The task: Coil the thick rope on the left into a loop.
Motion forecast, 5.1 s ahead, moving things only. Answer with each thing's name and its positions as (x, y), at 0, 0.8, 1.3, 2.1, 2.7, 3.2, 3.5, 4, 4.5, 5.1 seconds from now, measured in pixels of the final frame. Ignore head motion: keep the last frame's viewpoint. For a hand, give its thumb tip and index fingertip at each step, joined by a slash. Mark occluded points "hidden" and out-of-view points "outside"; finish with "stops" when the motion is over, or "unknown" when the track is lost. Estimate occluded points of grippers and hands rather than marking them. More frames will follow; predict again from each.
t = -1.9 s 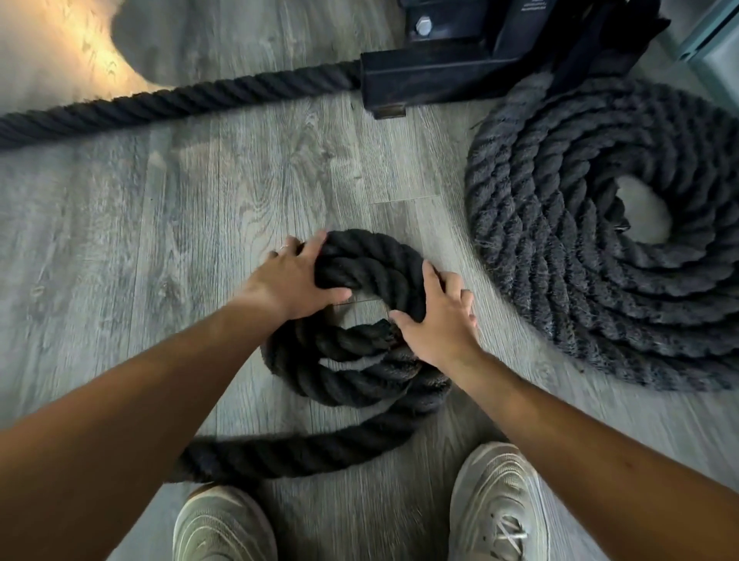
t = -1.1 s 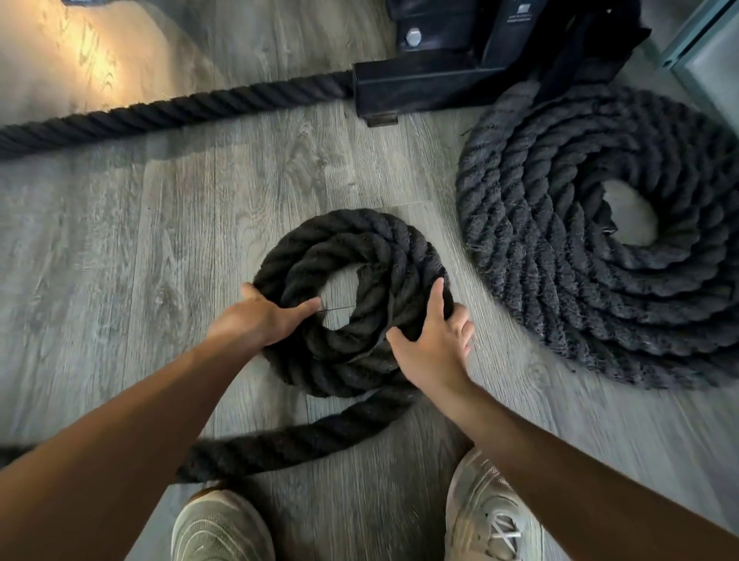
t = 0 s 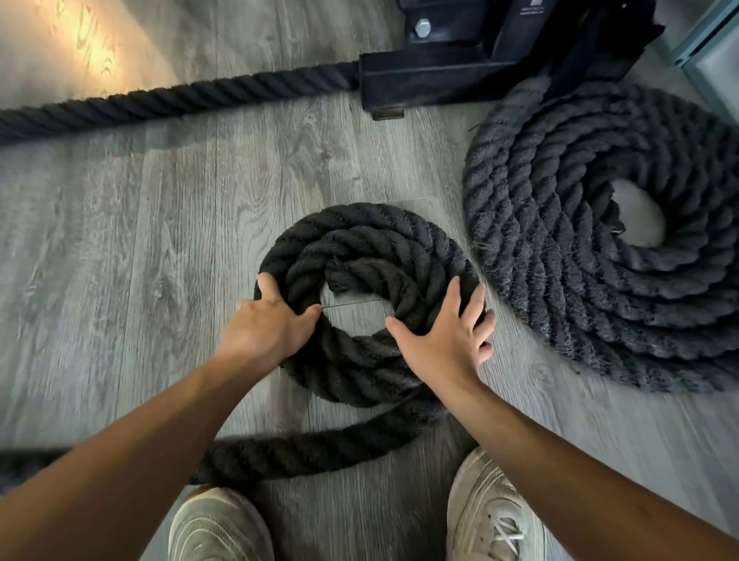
thick black battle rope: (364, 342) (362, 358) (356, 355) (359, 365) (350, 336) (353, 330) (348, 324) (351, 323) (343, 324) (341, 325)
left hand: (317, 300)/(265, 285) (318, 339)/(288, 296) (332, 282)/(301, 233) (309, 273)/(282, 230) (291, 321)/(236, 295) (282, 282)/(252, 245) (280, 343)/(231, 314) (294, 266)/(268, 233) (274, 316)/(220, 310) (260, 290)/(230, 264)
right hand: (389, 316)/(457, 278) (378, 282)/(384, 230) (385, 337)/(416, 294) (380, 336)/(418, 293) (383, 285)/(388, 250) (393, 315)/(411, 276) (386, 261)/(382, 231) (396, 329)/(406, 290) (389, 267)/(372, 232) (390, 294)/(377, 265)

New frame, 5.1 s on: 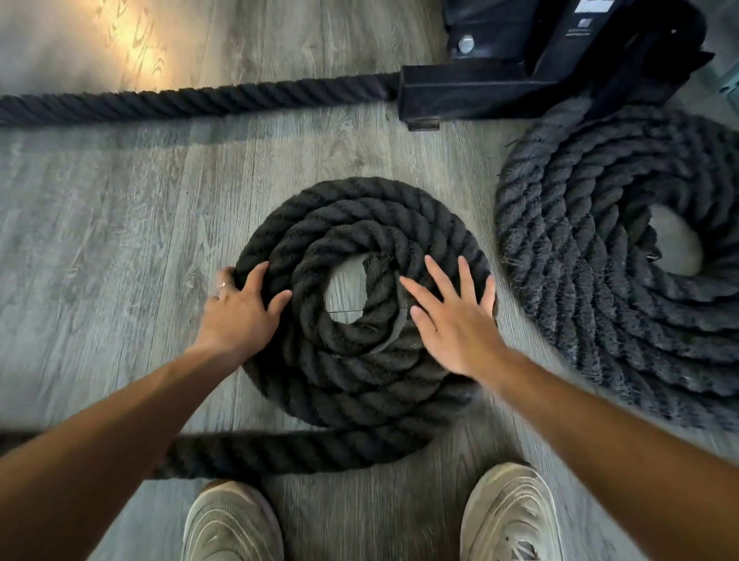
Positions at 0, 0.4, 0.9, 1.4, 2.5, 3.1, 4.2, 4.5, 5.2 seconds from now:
thick black battle rope: (365, 330) (366, 334) (365, 332) (356, 324) (359, 313) (348, 313) (340, 313) stops
left hand: (289, 289)/(261, 262) (290, 322)/(253, 302) (278, 274)/(254, 252) (264, 304)/(239, 287) (268, 270)/(238, 244) (270, 324)/(220, 308) (220, 286)/(198, 278) (223, 272)/(199, 247) (216, 274)/(185, 263)
right hand: (417, 303)/(405, 274) (413, 295)/(401, 263) (401, 334)/(407, 317) (402, 316)/(414, 287) (403, 332)/(419, 296) (425, 270)/(416, 238) (439, 303)/(482, 279) (453, 312)/(491, 288) (447, 345)/(487, 332)

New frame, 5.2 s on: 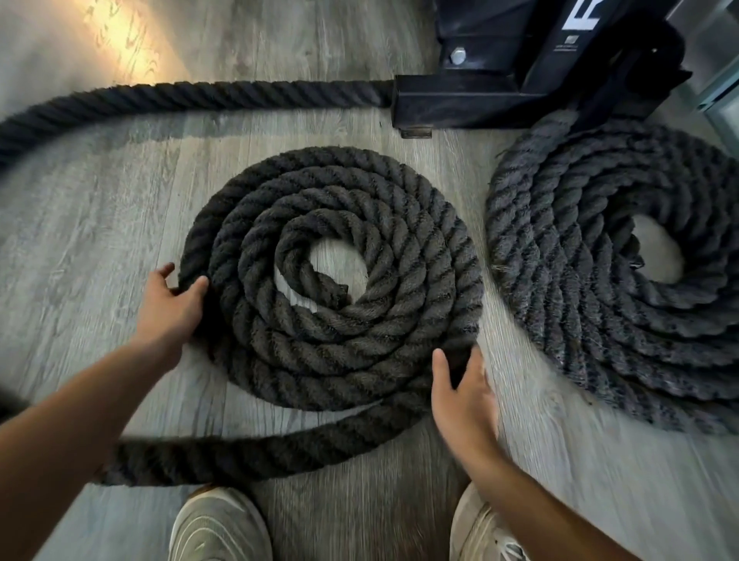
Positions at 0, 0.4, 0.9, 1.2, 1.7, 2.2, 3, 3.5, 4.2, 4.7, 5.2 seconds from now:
thick black battle rope: (333, 322) (323, 308) (322, 313) (320, 309) (314, 282) (313, 277) (311, 277) (310, 275) (319, 271) (329, 277) (331, 281)
left hand: (207, 277)/(176, 266) (213, 309)/(179, 298) (193, 280)/(164, 273) (193, 291)/(162, 274) (195, 307)/(155, 304) (203, 309)/(154, 285) (200, 292)/(153, 255) (263, 334)/(216, 306) (316, 278)/(302, 260) (343, 289)/(316, 274) (335, 292)/(324, 263)
right hand: (438, 350)/(477, 337) (456, 279)/(483, 268) (424, 348)/(461, 338) (427, 331)/(462, 320) (436, 296)/(457, 295) (424, 309)/(443, 304) (406, 351)/(445, 338) (453, 279)/(483, 270) (444, 303)/(484, 283) (456, 303)/(493, 272) (410, 301)/(433, 259)

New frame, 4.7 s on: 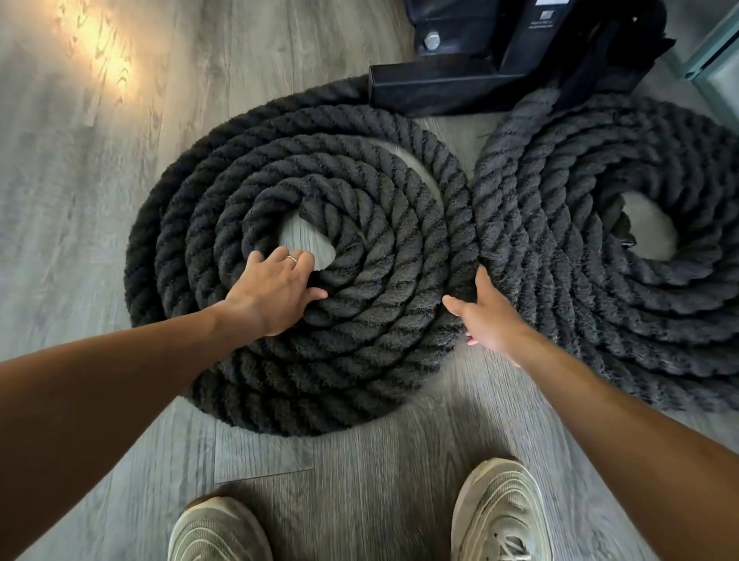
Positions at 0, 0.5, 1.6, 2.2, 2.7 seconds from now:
left hand: (328, 289)/(301, 276) (319, 293)/(309, 264) (319, 298)/(296, 255) (304, 283)/(287, 244) (226, 265)/(156, 255)
right hand: (444, 295)/(482, 260) (397, 297)/(418, 252) (396, 297)/(415, 255) (332, 271)/(343, 226) (469, 233)/(476, 208)

